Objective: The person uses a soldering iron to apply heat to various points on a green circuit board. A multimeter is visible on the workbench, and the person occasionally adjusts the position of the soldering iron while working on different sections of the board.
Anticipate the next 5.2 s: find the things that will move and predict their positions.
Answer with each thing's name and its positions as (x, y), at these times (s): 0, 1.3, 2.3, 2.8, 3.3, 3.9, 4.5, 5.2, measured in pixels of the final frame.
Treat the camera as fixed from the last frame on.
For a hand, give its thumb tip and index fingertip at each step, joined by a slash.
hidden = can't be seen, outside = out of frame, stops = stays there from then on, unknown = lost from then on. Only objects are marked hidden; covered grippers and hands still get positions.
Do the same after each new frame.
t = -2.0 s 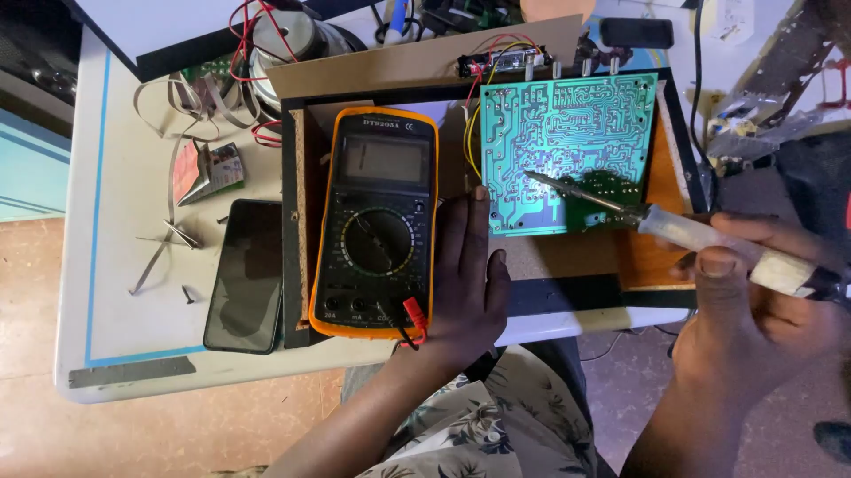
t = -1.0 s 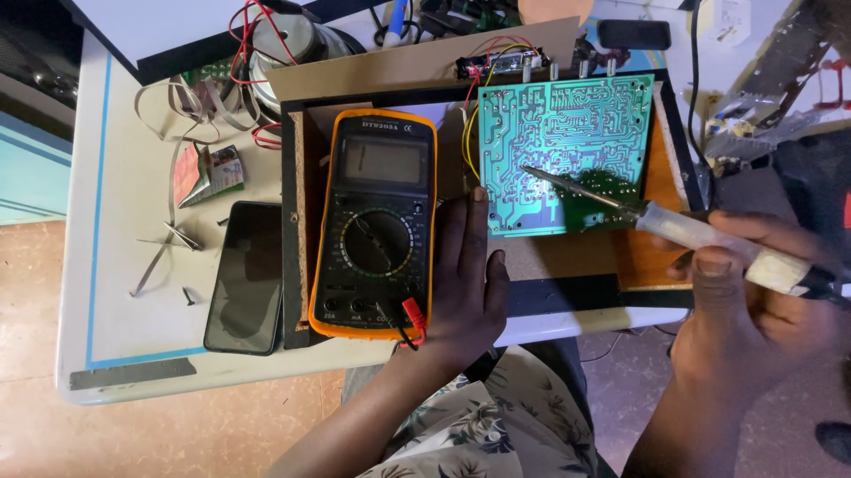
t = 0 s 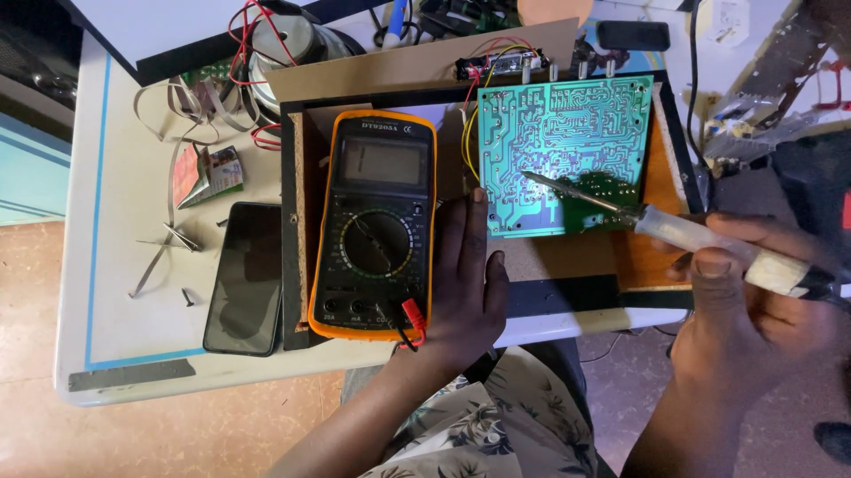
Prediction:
right hand: (707, 249)/(719, 224) (724, 250)/(738, 229) (727, 248)/(739, 230) (726, 247)/(738, 229) (722, 243)/(733, 229) (726, 238)/(734, 227) (738, 245)/(745, 233) (737, 247)/(745, 229)

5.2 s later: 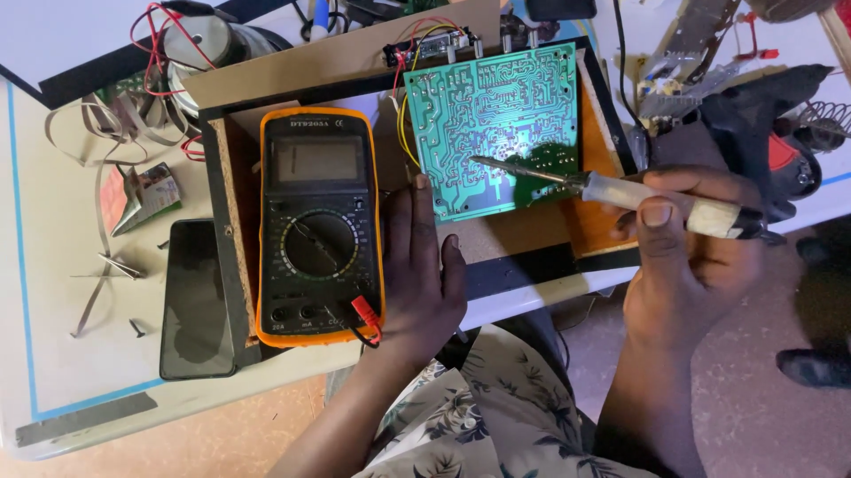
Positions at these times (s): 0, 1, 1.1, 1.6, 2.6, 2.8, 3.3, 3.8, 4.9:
soldering iron with white handle: (618, 193) (649, 195) (650, 195) (647, 196) (649, 196) (647, 191) stops
right hand: (657, 209)/(666, 189) (692, 206)/(699, 195) (690, 203)/(701, 194) (693, 205)/(699, 195) (695, 208)/(698, 195) (693, 207)/(699, 190) (685, 200)/(693, 189) (690, 205)/(700, 190) (693, 204)/(698, 187)

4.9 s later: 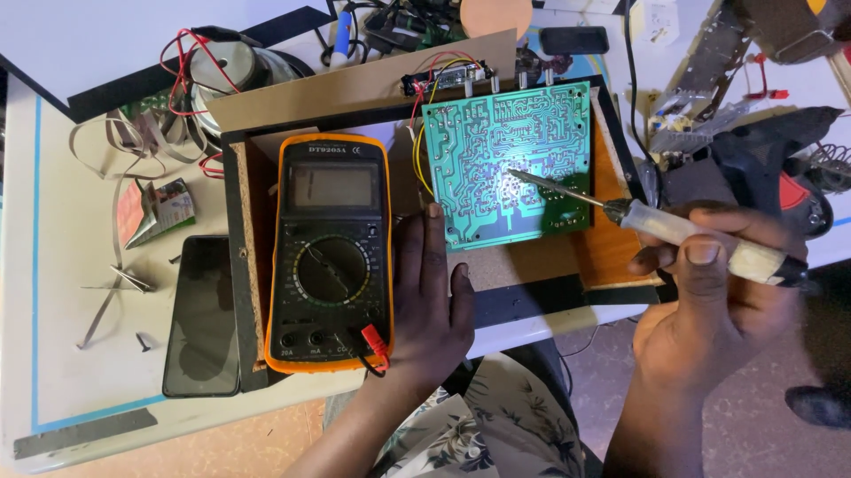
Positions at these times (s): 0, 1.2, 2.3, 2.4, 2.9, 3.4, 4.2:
left hand: (461, 268)/(435, 209) (461, 268)/(435, 209) (462, 267)/(435, 208) (462, 267)/(435, 209) (461, 265)/(435, 209) (461, 272)/(432, 227) (461, 267)/(434, 208)

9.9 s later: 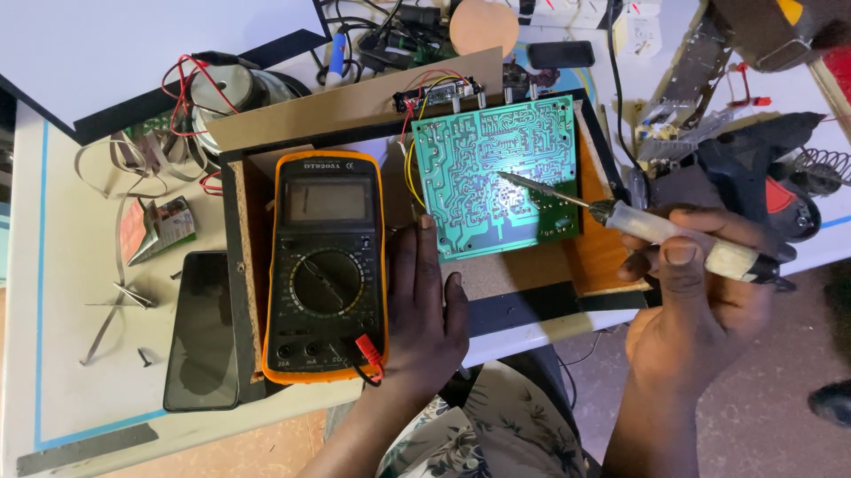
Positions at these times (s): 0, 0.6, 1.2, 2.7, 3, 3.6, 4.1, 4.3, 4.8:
soldering iron with white handle: (641, 226) (641, 223) (641, 224) (641, 225) (641, 225) (640, 227) (633, 239) (637, 227) (615, 224)
right hand: (677, 238)/(688, 227) (680, 236)/(688, 225) (676, 236)/(687, 227) (680, 237)/(687, 224) (678, 237)/(687, 224) (679, 235)/(688, 227) (670, 247)/(676, 240) (665, 251)/(680, 235) (647, 240)/(656, 228)

